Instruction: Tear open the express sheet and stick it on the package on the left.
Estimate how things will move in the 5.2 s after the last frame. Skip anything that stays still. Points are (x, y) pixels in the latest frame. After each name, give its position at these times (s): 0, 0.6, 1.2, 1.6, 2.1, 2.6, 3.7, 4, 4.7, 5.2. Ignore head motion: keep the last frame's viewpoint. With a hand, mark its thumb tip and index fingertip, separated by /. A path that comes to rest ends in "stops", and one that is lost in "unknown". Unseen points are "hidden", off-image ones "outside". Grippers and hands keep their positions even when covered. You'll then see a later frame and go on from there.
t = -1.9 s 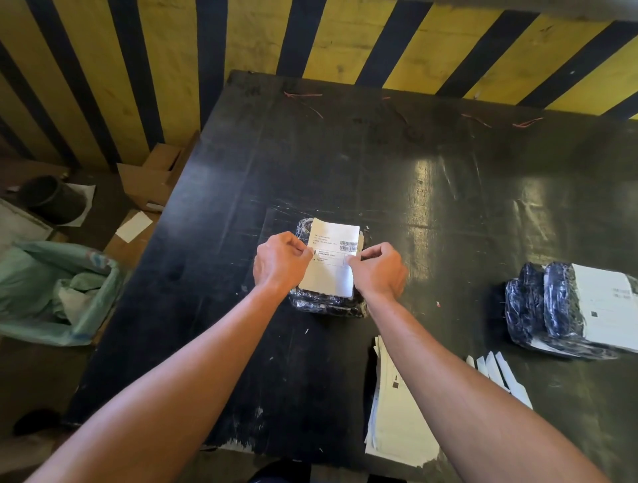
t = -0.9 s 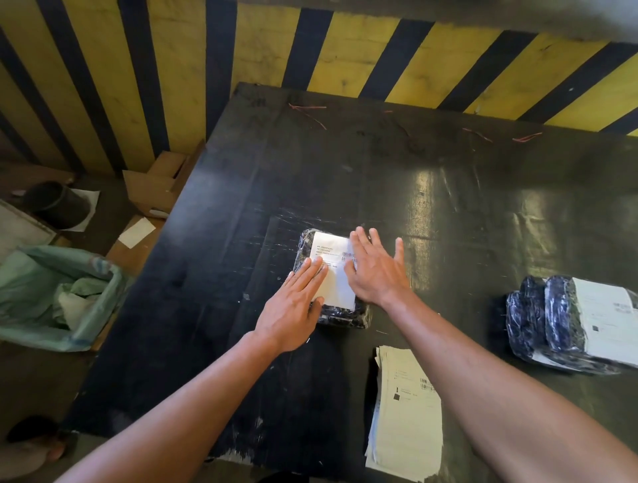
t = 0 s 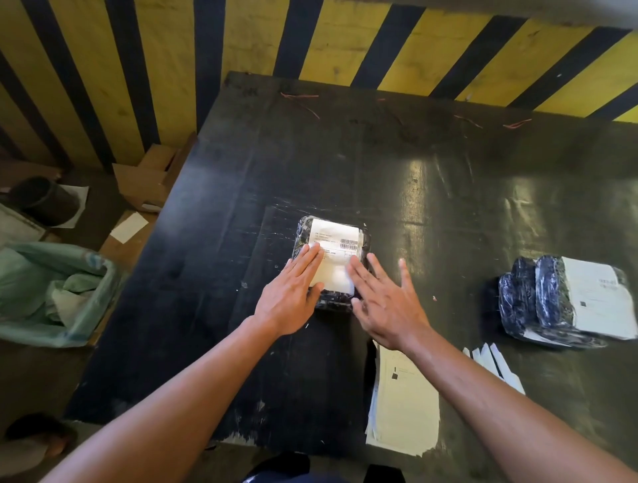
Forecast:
white shipping label: (333, 256) (332, 256) (331, 253) (333, 254) (336, 253) (334, 252) (389, 222) (465, 259) (501, 284) (511, 298)
black plastic-wrapped package: (331, 258) (331, 258) (331, 258) (331, 258) (331, 258) (331, 258) (370, 225) (443, 263) (491, 287) (510, 302)
left hand: (319, 280)/(317, 247) (333, 296)/(325, 256) (331, 309)/(327, 265) (325, 291)/(324, 255) (323, 268)/(320, 238) (329, 232)/(320, 206) (331, 234)/(332, 237) (395, 272)/(387, 271) (437, 298)/(423, 283) (378, 351)/(365, 347)
right hand: (354, 295)/(351, 261) (346, 316)/(348, 273) (346, 318)/(350, 272) (344, 317)/(349, 271) (344, 319)/(350, 271) (344, 318)/(349, 268) (391, 238)/(387, 243) (452, 278)/(446, 277) (482, 319)/(493, 302) (437, 375)/(446, 374)

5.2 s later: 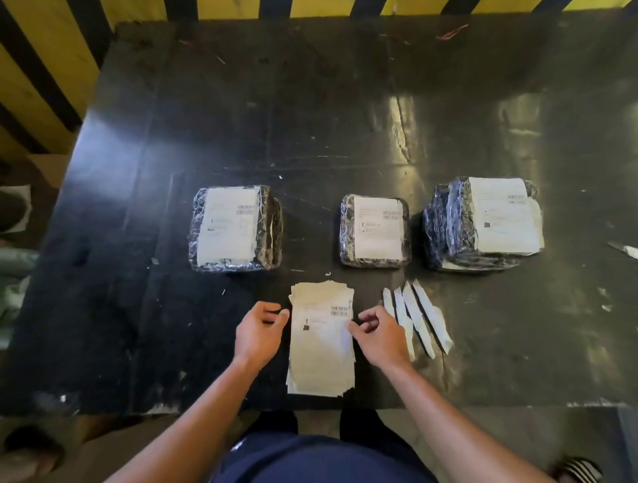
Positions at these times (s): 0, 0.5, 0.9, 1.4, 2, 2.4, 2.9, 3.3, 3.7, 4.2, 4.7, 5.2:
white shipping label: (323, 332) (324, 332) (346, 324) (321, 305) (293, 299) (294, 298) (332, 290) (347, 328) (309, 274) (278, 247) (248, 260) (300, 308)
white label backing paper: hidden hidden hidden hidden hidden hidden hidden hidden (350, 297) (365, 253) (453, 268) (417, 305)
left hand: (285, 308)/(277, 305) (298, 328)/(290, 319) (299, 328)/(286, 317) (303, 298)/(305, 282) (265, 286)/(276, 274) (268, 286)/(279, 273) (304, 292)/(300, 272) (313, 291)/(313, 282) (271, 272)/(279, 281) (219, 259)/(227, 242) (202, 260)/(210, 249) (263, 297)/(275, 296)
right hand: (346, 321)/(359, 319) (342, 328)/(348, 336) (361, 321)/(365, 322) (337, 322)/(346, 327) (348, 282)/(341, 292) (348, 286)/(343, 298) (335, 283)/(336, 297) (317, 285)/(315, 298) (346, 268)/(346, 290) (404, 272)/(409, 277) (485, 281)/(485, 284) (424, 324)/(427, 331)

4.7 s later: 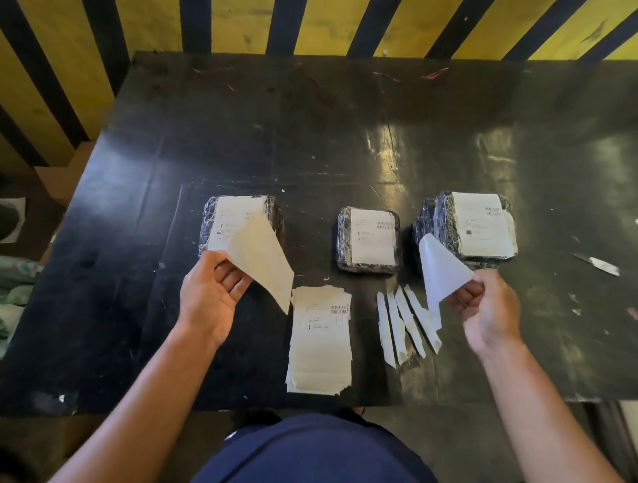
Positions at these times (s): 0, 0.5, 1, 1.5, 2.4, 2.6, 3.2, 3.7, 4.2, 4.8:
white shipping label: (260, 257) (308, 301) (323, 294) (304, 272) (270, 273) (254, 260) (236, 226) stops
white label backing paper: (442, 274) (409, 312) (407, 310) (414, 316) stops
left hand: (223, 251)/(228, 244) (275, 287)/(286, 286) (294, 280)/(304, 280) (280, 270)/(292, 268) (243, 275)/(241, 276) (230, 261)/(226, 265) (217, 216)/(213, 221) (219, 219)/(209, 221) (226, 255)/(224, 229) (226, 252)/(225, 225)
right hand: (470, 276)/(469, 277) (417, 322)/(419, 328) (407, 316)/(406, 310) (321, 298)/(325, 301) (294, 270)/(298, 276) (276, 258)/(278, 262) (255, 222)/(258, 227) (255, 226)/(258, 229) (238, 242)/(235, 219) (238, 234)/(233, 210)

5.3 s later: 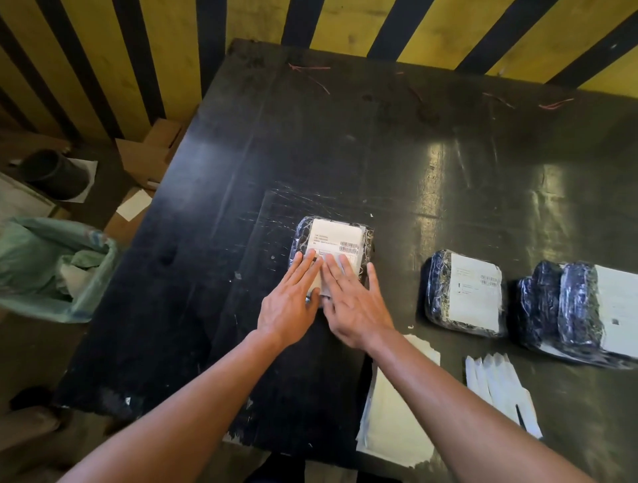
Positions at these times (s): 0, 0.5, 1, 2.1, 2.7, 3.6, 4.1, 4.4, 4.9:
white shipping label: (333, 254) (333, 264) (327, 269) (334, 263) (335, 262) (360, 234) (472, 260) (528, 286) (533, 309)
black plastic-wrapped package: (331, 259) (331, 259) (331, 259) (331, 259) (332, 262) (348, 239) (457, 262) (514, 288) (527, 311)
left hand: (317, 286)/(320, 252) (318, 286)/(318, 253) (310, 328)/(311, 286) (310, 271)/(317, 238) (313, 239)/(299, 212) (321, 222)/(303, 230) (408, 266)/(395, 257) (459, 294)/(445, 281) (407, 328)/(391, 314)
right hand: (326, 291)/(326, 257) (325, 330)/(328, 285) (343, 329)/(341, 283) (339, 328)/(342, 277) (339, 316)/(349, 273) (375, 237)/(382, 253) (471, 278)/(474, 276) (514, 306)/(522, 300) (498, 361)/(503, 355)

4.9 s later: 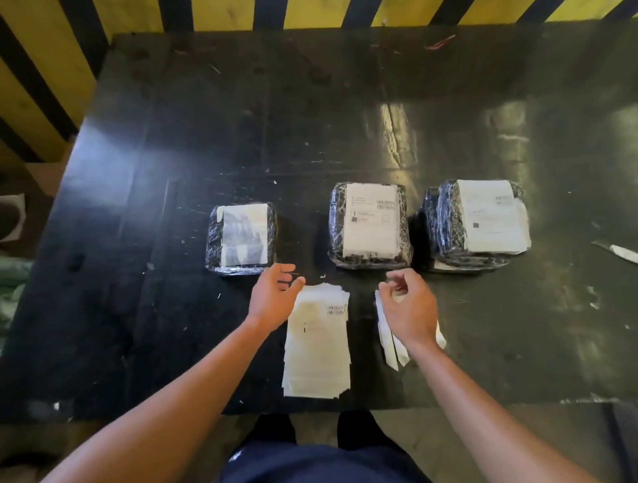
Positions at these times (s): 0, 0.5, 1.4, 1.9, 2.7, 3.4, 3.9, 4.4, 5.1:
white shipping label: (319, 334) (318, 334) (315, 316) (291, 299) (287, 305) (287, 306) (289, 309) (289, 314) (344, 341)
left hand: (302, 275)/(291, 267) (296, 343)/(286, 335) (300, 305)/(303, 288) (273, 297)/(278, 275) (262, 298)/(275, 274) (267, 295)/(276, 272) (268, 299)/(278, 276) (268, 303)/(279, 279) (316, 304)/(314, 300)
right hand: (383, 284)/(387, 279) (332, 335)/(346, 343) (335, 331)/(339, 340) (343, 270)/(334, 277) (334, 277)/(328, 286) (333, 282)/(331, 291) (338, 289)/(334, 301) (334, 296)/(333, 306) (311, 303)/(316, 319)

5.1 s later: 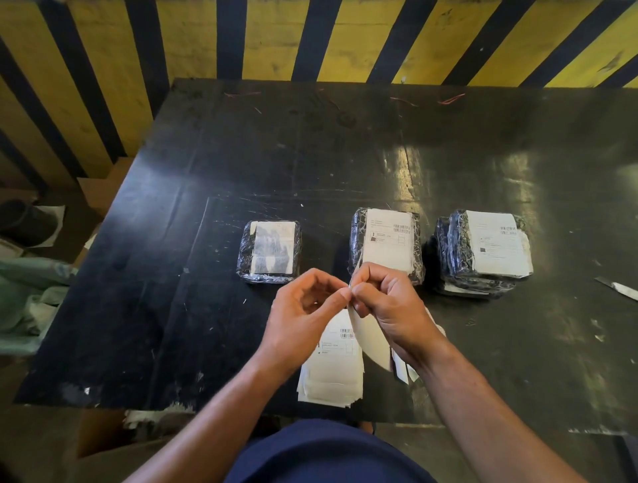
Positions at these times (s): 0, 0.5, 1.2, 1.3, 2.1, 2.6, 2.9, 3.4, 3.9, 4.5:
white shipping label: (369, 327) (338, 284) (282, 271) (276, 271) (335, 308) (331, 298) (323, 290) (319, 295) (299, 290) (273, 249)
white label backing paper: hidden (370, 318) (438, 294) (465, 290) (422, 322) (425, 331) stops
left hand: (349, 290)/(346, 288) (304, 279)/(311, 289) (235, 266)/(248, 262) (235, 265)/(246, 264) (301, 295)/(311, 297) (296, 286)/(309, 288) (292, 286)/(305, 285) (269, 282)/(279, 283) (274, 291)/(275, 293) (254, 248)/(250, 249)
right hand: (345, 287)/(349, 300) (385, 282)/(399, 293) (474, 301)/(477, 299) (490, 299)/(500, 304) (424, 338)/(427, 340) (379, 322)/(383, 319) (324, 322)/(336, 320) (333, 297)/(337, 301) (322, 288)/(326, 293) (292, 250)/(292, 252)

